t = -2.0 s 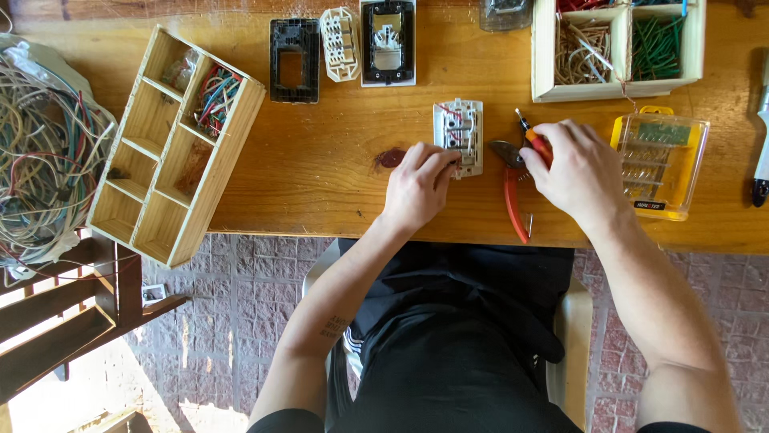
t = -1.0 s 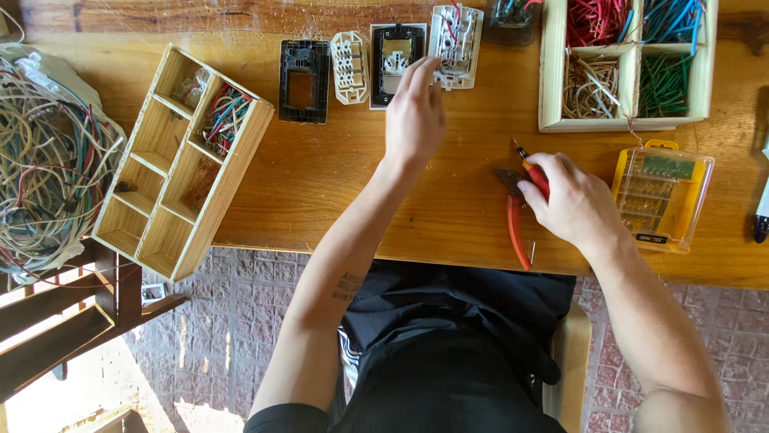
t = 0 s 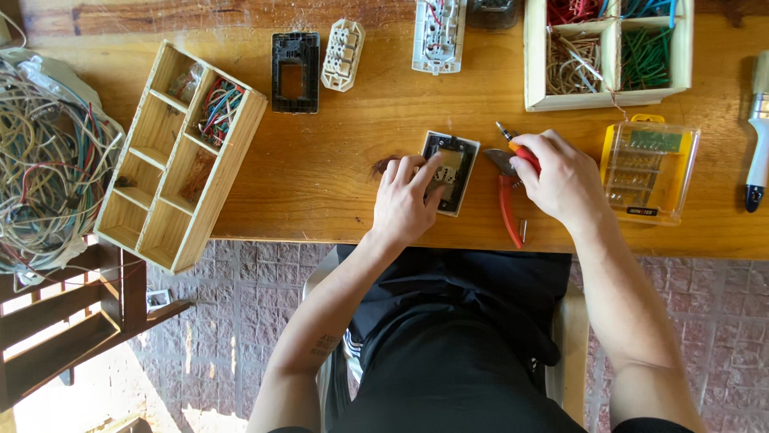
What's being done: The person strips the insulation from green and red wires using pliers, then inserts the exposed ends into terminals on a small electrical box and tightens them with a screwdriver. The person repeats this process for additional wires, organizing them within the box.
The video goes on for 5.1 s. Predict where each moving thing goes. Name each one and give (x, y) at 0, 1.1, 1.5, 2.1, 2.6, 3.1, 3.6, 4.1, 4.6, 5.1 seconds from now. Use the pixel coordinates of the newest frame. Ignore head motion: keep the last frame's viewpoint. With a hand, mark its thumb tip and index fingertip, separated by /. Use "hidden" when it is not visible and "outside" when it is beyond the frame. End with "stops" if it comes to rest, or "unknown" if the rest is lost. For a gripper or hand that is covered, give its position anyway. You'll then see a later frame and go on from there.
red and orange screwdriver: (523, 152) (529, 154) (539, 202) (521, 185) (504, 181) (498, 178) (497, 176) stops
left hand: (441, 190)/(438, 154) (460, 187)/(456, 166) (459, 188)/(458, 164) (459, 188)/(458, 166) (460, 192)/(458, 170) (460, 189)/(455, 171) stops
right hand: (514, 161)/(517, 141) (528, 157)/(529, 146) (526, 207)/(540, 205) (518, 187)/(523, 179) (499, 186)/(500, 172) (495, 185)/(495, 173) stops

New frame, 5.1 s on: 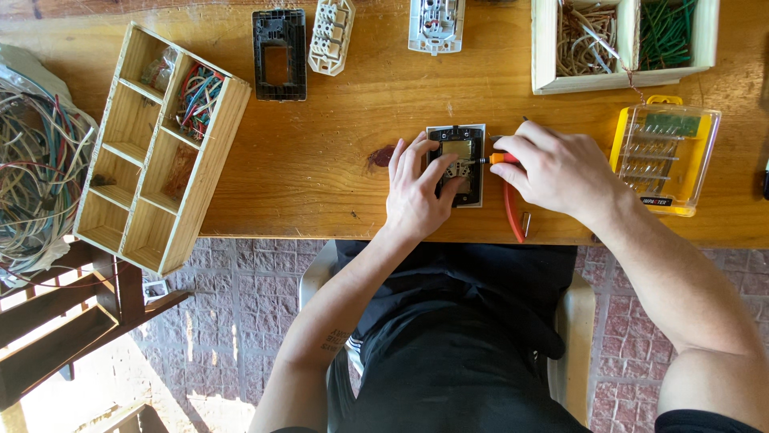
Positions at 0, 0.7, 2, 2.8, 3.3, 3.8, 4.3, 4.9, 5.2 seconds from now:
red and orange screwdriver: (502, 159) (501, 161) (553, 122) stops
orange-handled cutting pliers: (514, 184) (514, 184) (514, 184) (514, 184) (514, 184) (514, 184) (523, 169) (520, 237) (507, 234)
short green wire: hidden hidden hidden (633, 66) (650, 52) (511, 201) (479, 186) (470, 179) (482, 189)
left hand: (463, 176)/(454, 156) (463, 176)/(454, 155) (463, 177)/(459, 153) (462, 175)/(459, 153) (470, 175)/(457, 146) (501, 192)/(503, 195) (465, 192)/(463, 190) (461, 188)/(459, 188) (472, 194)/(471, 196)
right hand: (499, 168)/(502, 154) (499, 164)/(498, 153) (642, 86)/(644, 79) (639, 74)/(639, 60) (652, 68)/(649, 54) (515, 201)/(514, 196) (504, 215)/(563, 155) (523, 264)/(502, 244) (511, 261)/(487, 247)

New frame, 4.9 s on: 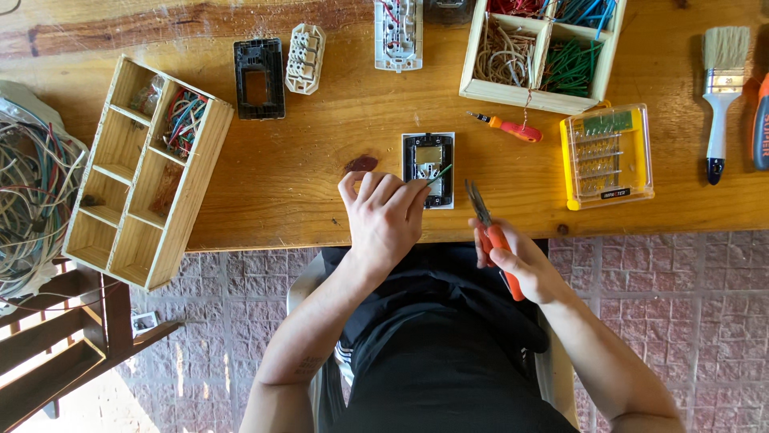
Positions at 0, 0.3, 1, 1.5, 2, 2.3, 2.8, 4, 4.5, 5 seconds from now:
orange-handled cutting pliers: (491, 235) (479, 231) (472, 228) (470, 229) (470, 233) (470, 234) (469, 234) (493, 165) stops
short green wire: (434, 178) (445, 186) (445, 184) (449, 185) (450, 190) (448, 191) (446, 191) (437, 174) (451, 200) (433, 182)
left hand: (426, 186)/(425, 186) (436, 191)/(435, 193) (434, 190)/(440, 189) (439, 190)/(440, 186) (450, 201)/(449, 204) (440, 194)/(443, 191) (435, 190)/(433, 197) (430, 175)/(428, 173) (448, 196)/(443, 196) (428, 185)/(422, 184)
right hand: (490, 255)/(472, 240) (477, 251)/(457, 242) (466, 248)/(460, 246) (463, 254)/(460, 241) (461, 261)/(459, 241) (462, 259)/(459, 244) (461, 261)/(460, 248) (470, 179)/(496, 150) (456, 197)/(459, 213) (495, 168)/(490, 169)

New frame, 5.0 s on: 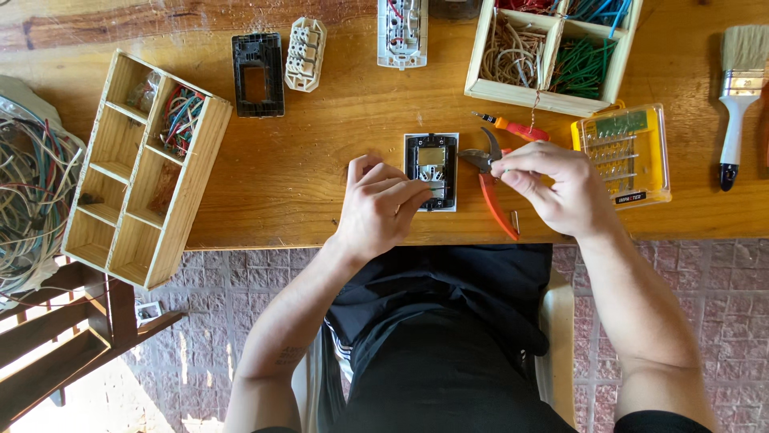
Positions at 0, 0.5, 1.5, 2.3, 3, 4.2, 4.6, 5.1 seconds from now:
short green wire: (435, 186) (383, 206) (391, 201) (424, 210) (430, 201) (432, 199) (437, 201) (426, 189)
left hand: (430, 190)/(424, 188) (381, 210)/(377, 208) (384, 197)/(386, 197) (418, 208)/(405, 208) (421, 197)/(417, 198) (422, 189)/(404, 204) (428, 192)/(406, 206) (419, 184)/(406, 207)
right hand: (500, 174)/(494, 174) (298, 130)/(299, 135) (406, 175)/(416, 230) (430, 202)/(437, 228) (444, 190)/(452, 224) (460, 183)/(442, 219) (448, 191)/(445, 210) (459, 180)/(459, 169)

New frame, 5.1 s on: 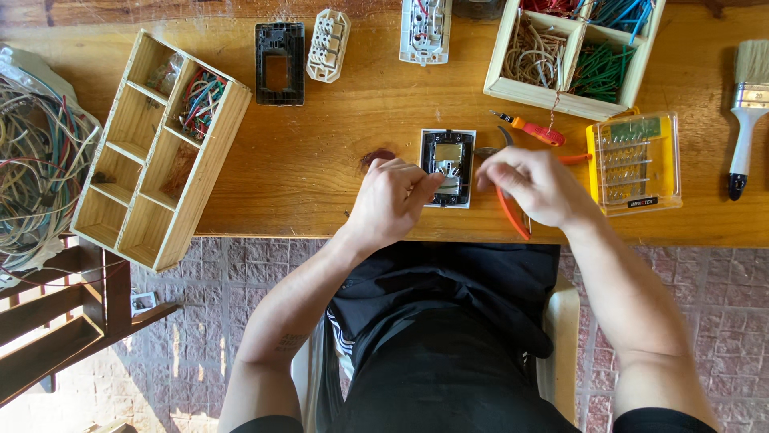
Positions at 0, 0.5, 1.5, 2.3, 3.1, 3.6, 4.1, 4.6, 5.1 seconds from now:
short green wire: (446, 182) (457, 192) (462, 150) (458, 155) (455, 160) (450, 166) stops
left hand: (440, 176)/(424, 199) (450, 180)/(432, 202) (454, 161)/(436, 144) (447, 204)/(438, 147) (448, 204)/(440, 148) (449, 203)/(441, 147) (450, 204)/(441, 148) (450, 205)/(440, 147) (447, 196)/(442, 152)
right hand: (478, 174)/(477, 164) (465, 191)/(462, 207) (461, 164)/(457, 148) (452, 158)/(454, 150) (456, 160)/(455, 154) (454, 166)/(452, 165) (451, 163)/(450, 162) (449, 161)/(454, 158) (525, 149)/(527, 133)

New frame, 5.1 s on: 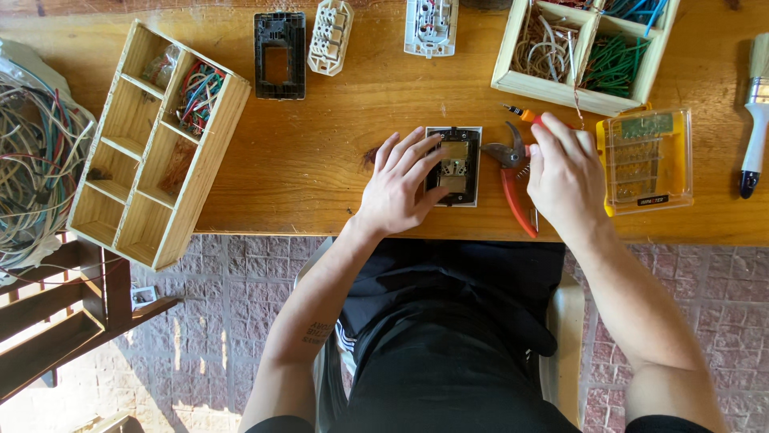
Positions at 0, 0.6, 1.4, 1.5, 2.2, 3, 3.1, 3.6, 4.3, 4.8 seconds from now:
red and orange screwdriver: (538, 121) (537, 123) (524, 129) (503, 122) (560, 36) (573, 127) (543, 150) (501, 164) stops
twisted copper wire scrap: (578, 105) (578, 105) (578, 105) (479, 102) (540, 14) (584, 80) stops
left hand: (451, 193)/(447, 148) (457, 160)/(457, 155) (455, 157)/(451, 156) stops
right hand: (532, 145)/(534, 129) (537, 135)/(542, 125) (511, 120)/(514, 120) (486, 117)/(496, 107) (546, 25)/(567, 47) (558, 132)/(566, 122) (543, 153)/(541, 139) (501, 170)/(502, 160) (495, 172)/(498, 162) (486, 171)/(492, 160)

